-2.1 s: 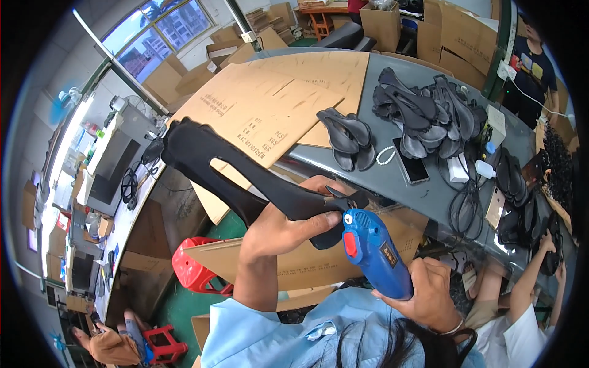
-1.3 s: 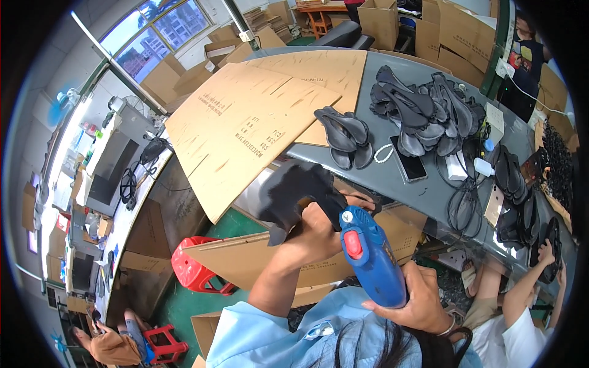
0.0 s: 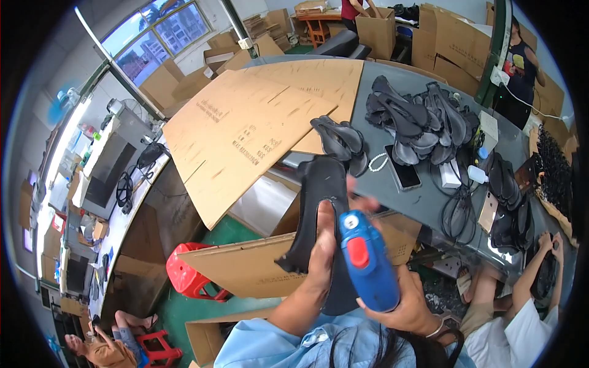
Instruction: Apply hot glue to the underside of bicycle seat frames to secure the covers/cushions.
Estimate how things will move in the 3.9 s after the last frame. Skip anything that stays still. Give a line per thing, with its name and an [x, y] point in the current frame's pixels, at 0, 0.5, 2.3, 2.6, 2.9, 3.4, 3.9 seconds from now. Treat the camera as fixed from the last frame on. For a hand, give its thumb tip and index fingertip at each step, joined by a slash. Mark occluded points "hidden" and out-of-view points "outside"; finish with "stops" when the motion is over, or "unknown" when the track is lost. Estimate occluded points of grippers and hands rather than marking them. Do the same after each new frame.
blue electric cutter: [367, 260] [372, 257] [369, 262] [377, 257] [377, 252] [372, 254] [369, 252]
black bicycle saddle: [318, 225] [309, 251] [253, 203] [286, 193] [290, 202] [295, 215] [298, 228]
left hand: [323, 226]/[347, 185] [323, 226]/[305, 178] [344, 242]/[364, 219] [332, 222]/[344, 171] [288, 175]/[283, 154] [293, 189]/[292, 171] [313, 205]/[306, 189]
right hand: [362, 307]/[384, 277] [363, 307]/[393, 284] [387, 295]/[406, 284] [381, 296]/[402, 280] [378, 291]/[405, 276] [368, 300]/[396, 279] [369, 298]/[397, 278]

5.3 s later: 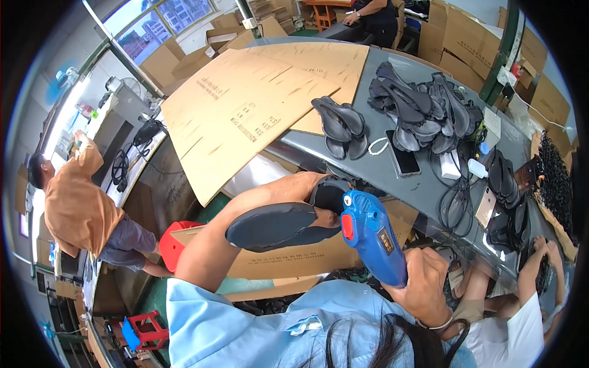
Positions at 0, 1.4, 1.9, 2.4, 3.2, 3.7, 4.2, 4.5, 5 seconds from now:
blue electric cutter: [373, 237] [394, 221] [377, 240] [373, 239] [374, 242] [419, 231] [432, 236] [440, 235] [446, 239]
black bicycle saddle: [290, 219] [303, 157] [288, 156] [295, 144] [300, 152] [329, 141] [331, 114] [338, 114] [338, 114]
left hand: [336, 221]/[341, 208] [304, 186]/[315, 169] [305, 190]/[314, 173] [329, 200]/[330, 183] [334, 206]/[334, 186] [322, 170]/[320, 158] [329, 123]/[313, 121] [377, 104]/[374, 102] [402, 88]/[396, 94]
right hand: [386, 277]/[404, 264] [383, 263]/[410, 248] [388, 277]/[405, 264] [384, 273]/[405, 264] [375, 275]/[399, 265] [393, 266]/[417, 252] [410, 264]/[434, 258] [420, 258]/[440, 254] [429, 257]/[447, 253]

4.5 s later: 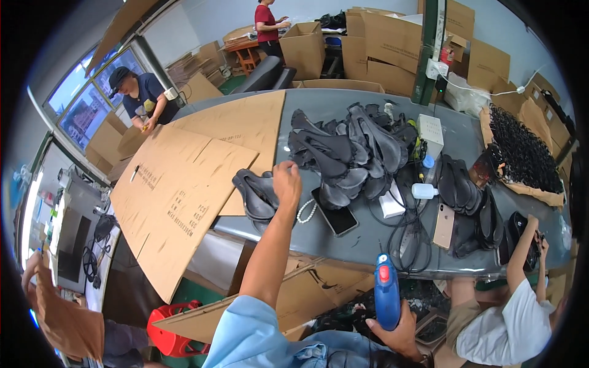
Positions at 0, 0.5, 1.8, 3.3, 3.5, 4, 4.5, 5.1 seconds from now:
blue electric cutter: [387, 292] [398, 290] [387, 143] [370, 131] [378, 140] [368, 199] [327, 258] [315, 271]
black bicycle saddle: [322, 144] [324, 142] [288, 115] [259, 189] [246, 188] [286, 246] [274, 334] [265, 354]
left hand: [294, 166]/[291, 164] [320, 133]/[316, 141] [287, 116]/[284, 125] [250, 164]/[255, 171] [222, 173]/[235, 179] [300, 258]/[288, 243] [310, 330]/[307, 293] [303, 332]/[297, 308]
right hand: [368, 323]/[393, 308] [380, 316]/[403, 301] [375, 160]/[378, 152] [360, 150]/[368, 142] [362, 152]/[376, 150] [343, 243]/[355, 218] [319, 311]/[332, 268] [310, 320]/[339, 298]

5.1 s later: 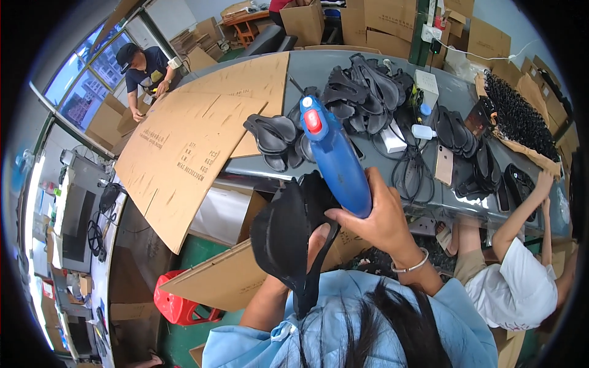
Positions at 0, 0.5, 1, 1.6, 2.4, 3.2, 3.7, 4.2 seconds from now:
blue electric cutter: [336, 158] [321, 163] [354, 150] [336, 162] [366, 148] [306, 238] [303, 247] [303, 249]
black bicycle saddle: [293, 237] [293, 237] [285, 234] [285, 238] [310, 222] [240, 196] [236, 201] [245, 202]
left hand: [328, 224]/[321, 197] [322, 217]/[321, 204] [312, 210]/[316, 198] [303, 210]/[304, 197] [283, 217]/[291, 203] [221, 241]/[221, 204] [239, 257]/[216, 215] [252, 261]/[224, 223]
right hand: [333, 212]/[359, 187] [337, 211]/[349, 187] [329, 205]/[342, 181] [320, 217]/[341, 188] [348, 198]/[364, 176] [314, 281]/[340, 257] [314, 289]/[336, 261] [314, 295]/[337, 266]

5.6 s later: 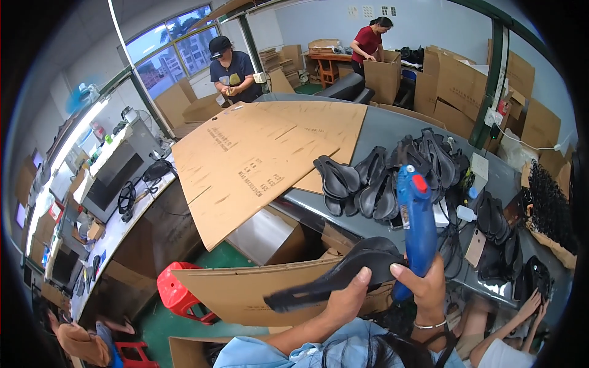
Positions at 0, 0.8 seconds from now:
blue electric cutter: [417, 221] [346, 280]
black bicycle saddle: [345, 271] [267, 263]
left hand: [368, 272]/[375, 256] [257, 264]/[281, 220]
right hand: [396, 266]/[408, 252] [337, 326]/[369, 303]

